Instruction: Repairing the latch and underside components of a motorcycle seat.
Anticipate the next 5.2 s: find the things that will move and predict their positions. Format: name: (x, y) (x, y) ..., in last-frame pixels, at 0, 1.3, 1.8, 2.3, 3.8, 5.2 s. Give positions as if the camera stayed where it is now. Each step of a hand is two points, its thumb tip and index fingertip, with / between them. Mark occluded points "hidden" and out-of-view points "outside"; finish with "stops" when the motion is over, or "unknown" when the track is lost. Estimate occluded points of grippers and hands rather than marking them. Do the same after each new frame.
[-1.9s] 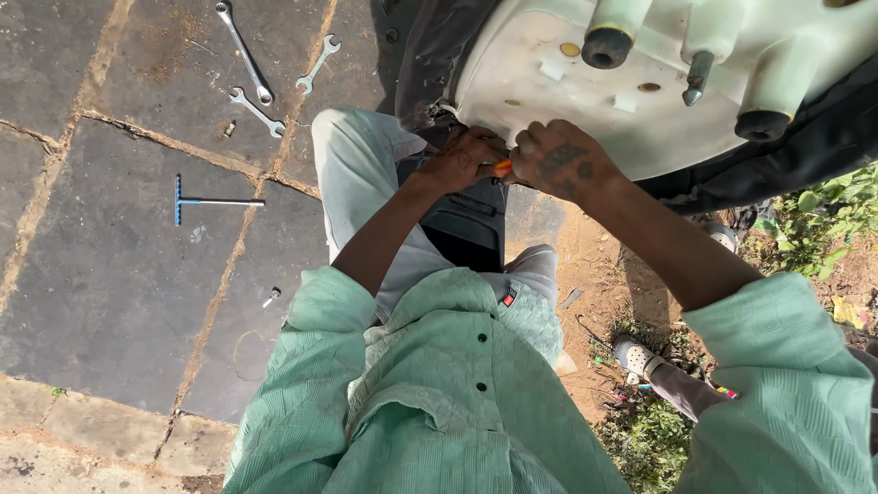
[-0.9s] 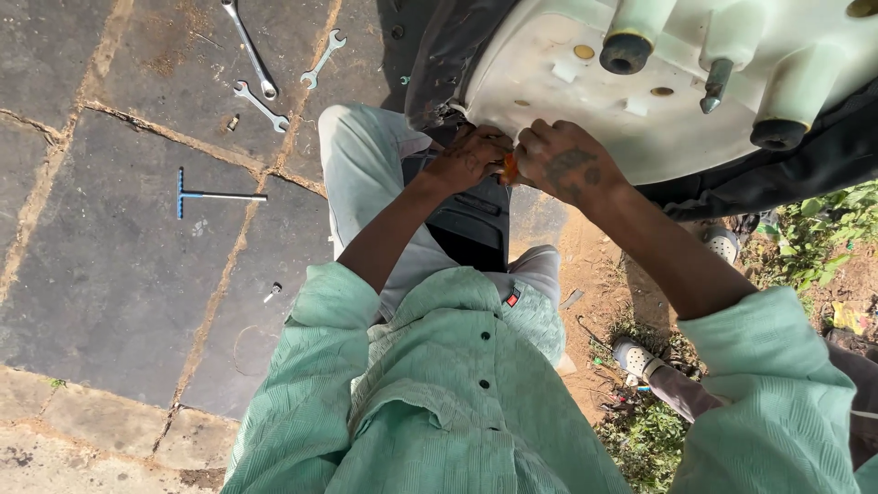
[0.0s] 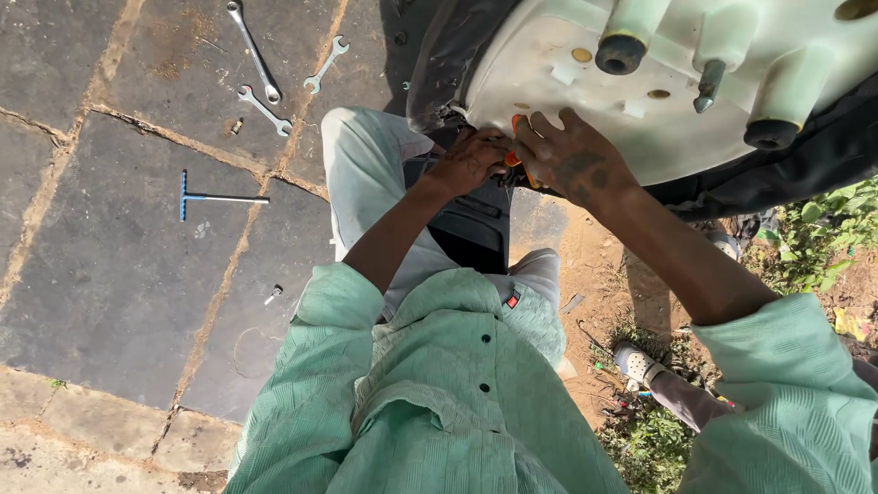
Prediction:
left hand: (504, 176)/(511, 161) (508, 180)/(510, 160) (514, 174)/(510, 120) (512, 172)/(508, 121) (518, 168)/(516, 105) (505, 165)/(508, 109)
right hand: (537, 161)/(528, 132) (553, 166)/(519, 144) (539, 172)/(516, 139) (535, 188)/(514, 149) (531, 178)/(532, 155) (533, 159)/(525, 129)

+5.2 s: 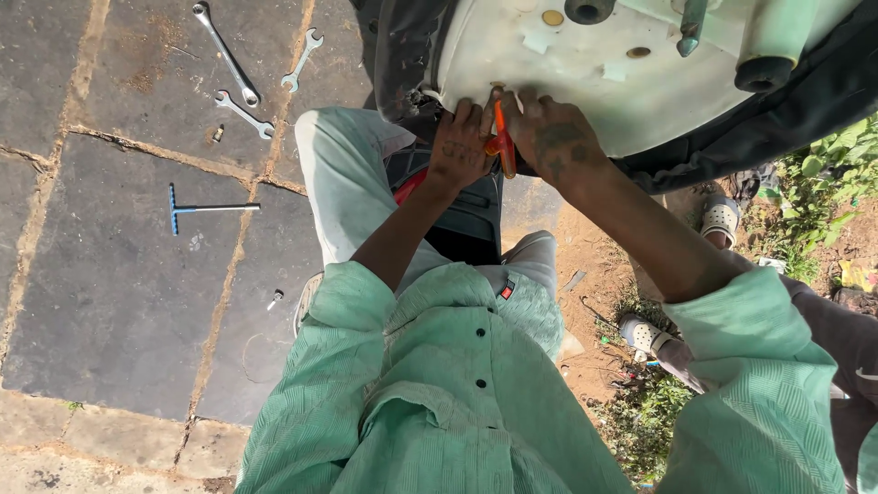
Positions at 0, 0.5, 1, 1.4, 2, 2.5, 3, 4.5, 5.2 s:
left hand: (492, 147)/(489, 89) (495, 149)/(492, 90) (496, 157)/(495, 96) (493, 161)/(493, 141) (490, 163)/(485, 144) (488, 161)/(493, 138) (486, 160)/(490, 147) stops
right hand: (519, 138)/(507, 108) (519, 142)/(526, 129) (518, 152)/(523, 131) (513, 158)/(519, 131) (529, 151)/(507, 134) (512, 152)/(503, 137) (511, 139)/(510, 116) (532, 141)/(523, 122) (501, 157)/(519, 128)

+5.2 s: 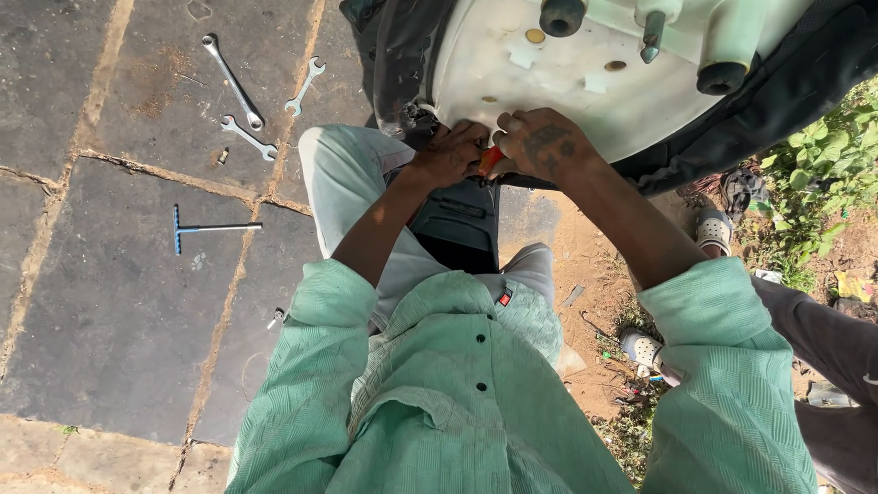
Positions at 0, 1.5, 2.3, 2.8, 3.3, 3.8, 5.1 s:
orange T-handle wrench: (492, 158) hidden hidden hidden hidden hidden (537, 154)
left hand: (478, 172)/(480, 159) (508, 133)/(507, 150) (490, 139)/(498, 131) (513, 134)/(500, 132) (510, 145)/(509, 153) (519, 146)/(515, 154) (524, 147)/(507, 166)
right hand: (494, 169)/(510, 141) (486, 160)/(493, 158) (503, 183)/(496, 163) (507, 174)/(491, 152) (497, 195)/(492, 176) (499, 196)/(491, 188) (517, 168)/(508, 175)

